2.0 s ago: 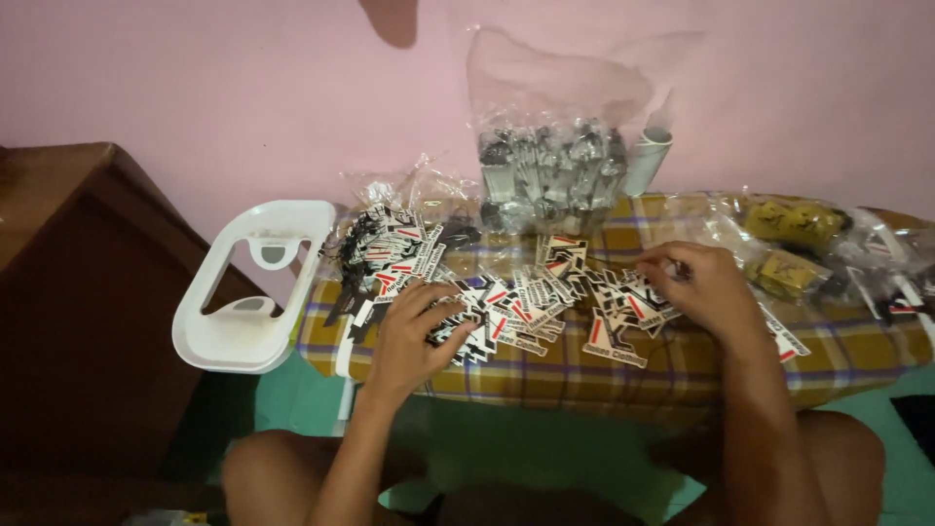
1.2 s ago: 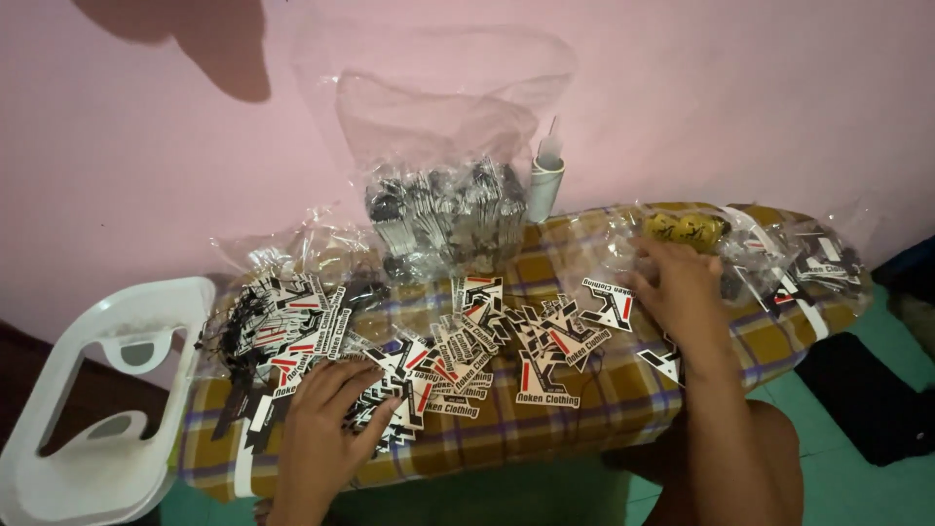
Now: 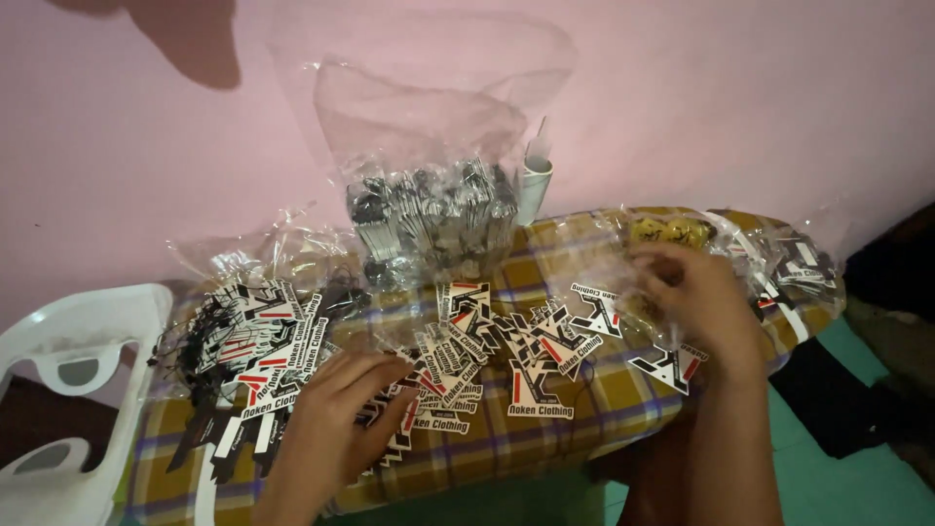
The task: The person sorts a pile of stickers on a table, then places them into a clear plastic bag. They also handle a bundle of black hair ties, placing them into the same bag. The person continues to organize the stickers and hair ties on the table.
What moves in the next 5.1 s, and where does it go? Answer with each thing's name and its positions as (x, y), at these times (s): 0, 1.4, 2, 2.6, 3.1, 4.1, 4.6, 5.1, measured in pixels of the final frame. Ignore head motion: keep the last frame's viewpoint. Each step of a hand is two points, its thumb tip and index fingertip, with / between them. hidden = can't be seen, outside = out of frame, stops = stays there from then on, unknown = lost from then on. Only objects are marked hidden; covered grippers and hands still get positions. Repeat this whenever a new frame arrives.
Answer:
small clear plastic bag: (611, 266) (604, 261) (617, 261) (444, 362) (441, 364) (468, 379) (290, 349) (37, 400)
left hand: (416, 397)/(416, 369) (409, 395)/(408, 364) (404, 392)/(410, 365) (418, 390)/(408, 342) (416, 383)/(387, 334) (428, 400)/(430, 369) (199, 384)/(223, 374) outside
right hand: (642, 278)/(633, 248) (610, 274)/(604, 272) (651, 229)/(652, 222) (491, 395)/(493, 401) (489, 359)/(494, 322) (524, 356)/(536, 349) (457, 351)/(443, 313) (279, 333)/(219, 264)

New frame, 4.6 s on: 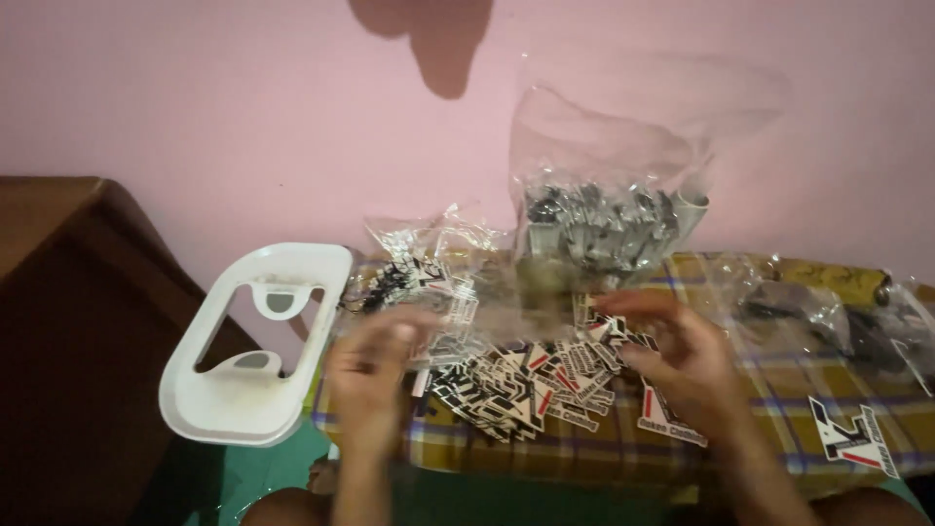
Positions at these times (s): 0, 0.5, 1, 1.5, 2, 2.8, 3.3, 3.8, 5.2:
small clear plastic bag: (475, 314) (273, 314) (265, 321) (271, 316) (274, 312) (302, 333) (429, 324) (413, 326) (413, 326)
stack of tags with black strings: (400, 285) (400, 285) (401, 285) (410, 278) (414, 281) (478, 279) (627, 297) (603, 327) (584, 345)
left hand: (410, 324)/(424, 321) (234, 344)/(228, 333) (218, 351)/(217, 338) (231, 342)/(229, 330) (241, 337)/(236, 324) (287, 325)/(262, 302) (410, 310)/(349, 262) (555, 333)/(559, 312) (592, 305)/(599, 338)
right hand: (612, 350)/(603, 315) (437, 307)/(401, 240) (416, 309)/(386, 266) (429, 299)/(400, 256) (430, 312)/(396, 247) (490, 320)/(474, 249) (628, 340)/(623, 259) (619, 368)/(608, 288) (593, 365)/(597, 366)

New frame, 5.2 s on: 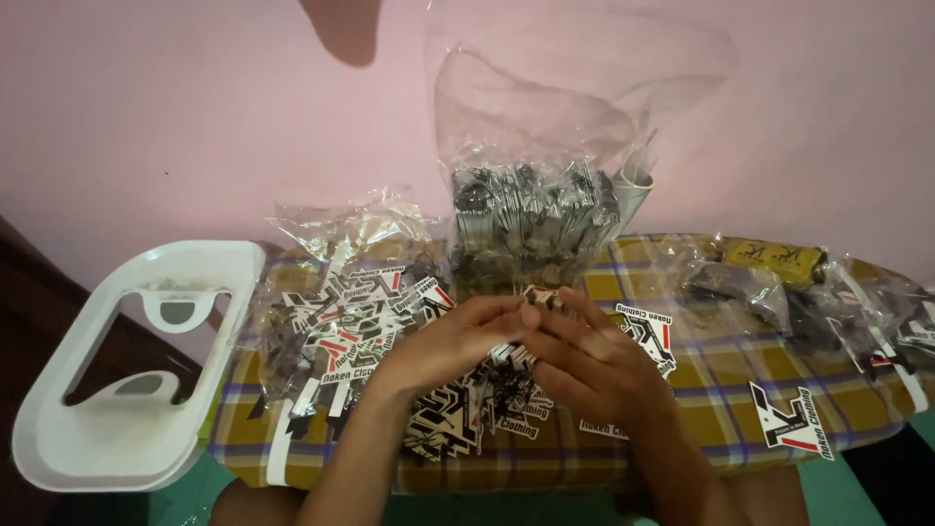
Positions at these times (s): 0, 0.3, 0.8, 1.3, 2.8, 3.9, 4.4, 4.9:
stack of tags with black strings: (519, 351) (513, 351) (480, 293) (494, 299) (503, 218) (514, 242) (495, 247) (514, 238)
left hand: (524, 306)/(537, 339) (524, 348)/(530, 331) (508, 291)/(497, 280) (513, 310)/(481, 315) (488, 271)/(484, 236) (515, 307)/(488, 263) (484, 281)/(472, 255) (516, 319)/(496, 295)
right hand: (530, 371)/(536, 371) (531, 370)/(542, 352) (546, 332)/(553, 294) (501, 359)/(513, 352) (474, 225)/(474, 188) (485, 238)/(485, 201) (462, 263)/(469, 216) (490, 224)/(497, 190)

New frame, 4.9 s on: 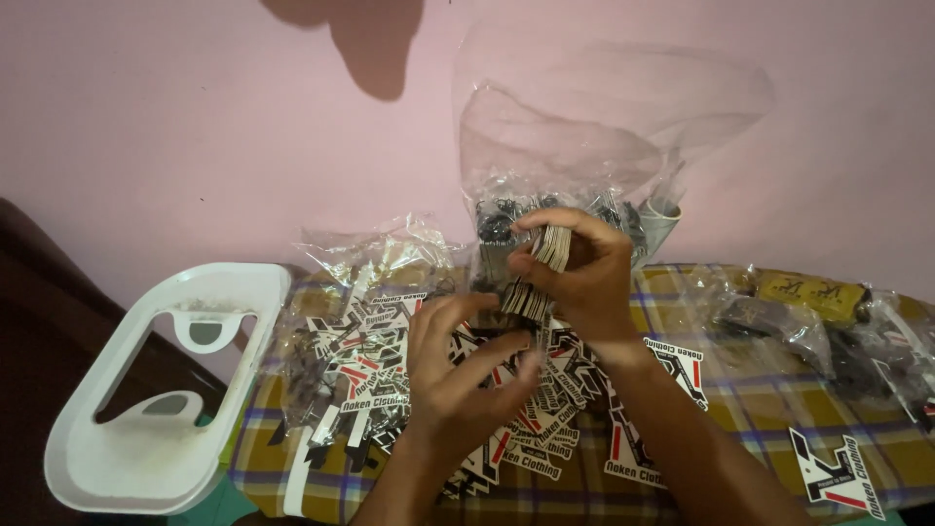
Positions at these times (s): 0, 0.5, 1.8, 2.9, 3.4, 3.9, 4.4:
stack of tags with black strings: (538, 275) (542, 284) (532, 305) (498, 291) (498, 295) (510, 285) (541, 269)
left hand: (539, 359)/(518, 333) (515, 330)/(513, 286) (500, 327)/(495, 328) (481, 309)/(475, 284) (479, 310)/(476, 298) (487, 322)/(481, 319) (490, 346)/(473, 343)
right hand: (513, 261)/(521, 226) (519, 285)/(518, 237) (520, 319)/(495, 275) (472, 304)/(490, 251) (469, 307)/(489, 251) (488, 279)/(499, 238) (519, 255)/(518, 219)

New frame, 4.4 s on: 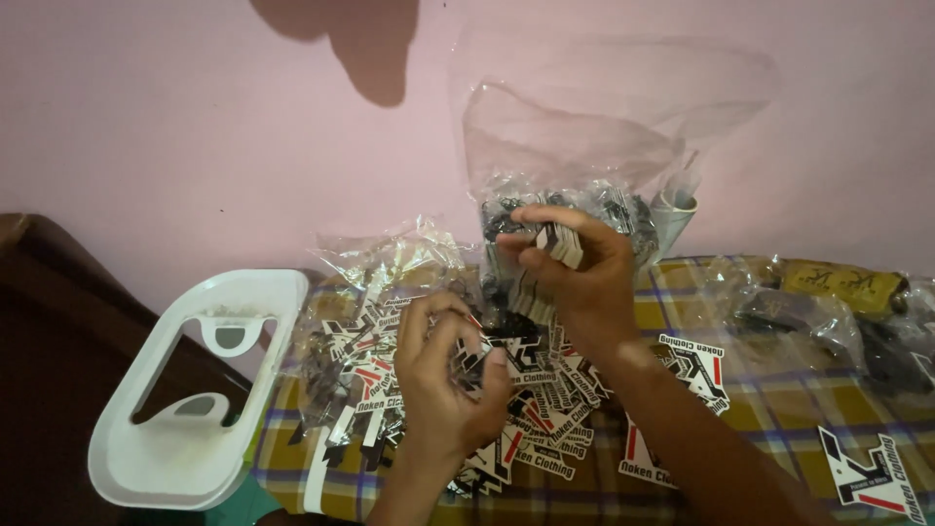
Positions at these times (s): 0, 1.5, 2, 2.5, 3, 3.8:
stack of tags with black strings: (544, 270) (559, 280) (551, 276) (580, 259) (641, 252) (672, 339)
left hand: (493, 348)/(479, 345) (531, 347)/(527, 354) (524, 341)/(507, 316) (529, 347)/(532, 315) (582, 356)/(531, 284) (632, 373)/(628, 362)
right hand: (520, 257)/(519, 220) (561, 277)/(535, 237) (548, 273)/(527, 238) (579, 247)/(557, 211) (624, 245)/(595, 203) (649, 332)/(642, 286)

